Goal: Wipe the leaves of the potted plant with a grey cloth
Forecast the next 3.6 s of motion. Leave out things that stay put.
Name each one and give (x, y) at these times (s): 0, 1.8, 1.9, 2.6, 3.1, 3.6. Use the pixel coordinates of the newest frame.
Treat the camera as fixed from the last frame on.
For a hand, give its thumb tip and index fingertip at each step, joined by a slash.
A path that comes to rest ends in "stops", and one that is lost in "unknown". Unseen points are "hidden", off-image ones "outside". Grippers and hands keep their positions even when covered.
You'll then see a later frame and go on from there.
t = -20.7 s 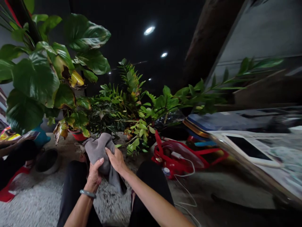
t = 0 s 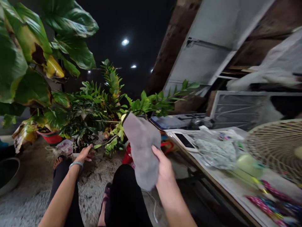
grey cloth: (143, 149) (122, 162) (110, 179) (105, 148) (96, 155) (95, 162)
left hand: (93, 144)/(95, 148) (91, 146)/(95, 141) (90, 146)/(93, 141) (81, 142)/(82, 139) (82, 141)/(82, 141) (82, 142)/(84, 142)
right hand: (144, 146)/(142, 144) (123, 151)/(122, 153) (113, 164)/(112, 161) (106, 144)/(106, 139) (99, 142)/(99, 140) (99, 140)/(98, 142)

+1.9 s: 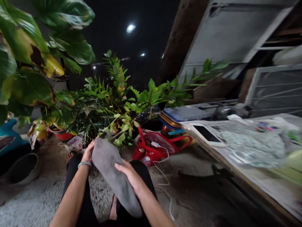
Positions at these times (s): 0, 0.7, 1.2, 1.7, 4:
grey cloth: (115, 175) (108, 144) (100, 152) (98, 158) (80, 151)
left hand: (95, 142)/(99, 138) (87, 139)/(88, 136) (88, 138)/(88, 138) (88, 138)/(90, 139) unknown
right hand: (118, 160)/(117, 157) (108, 140)/(109, 135) (101, 138)/(102, 137) (102, 137)/(102, 138) (77, 141)/(81, 139)

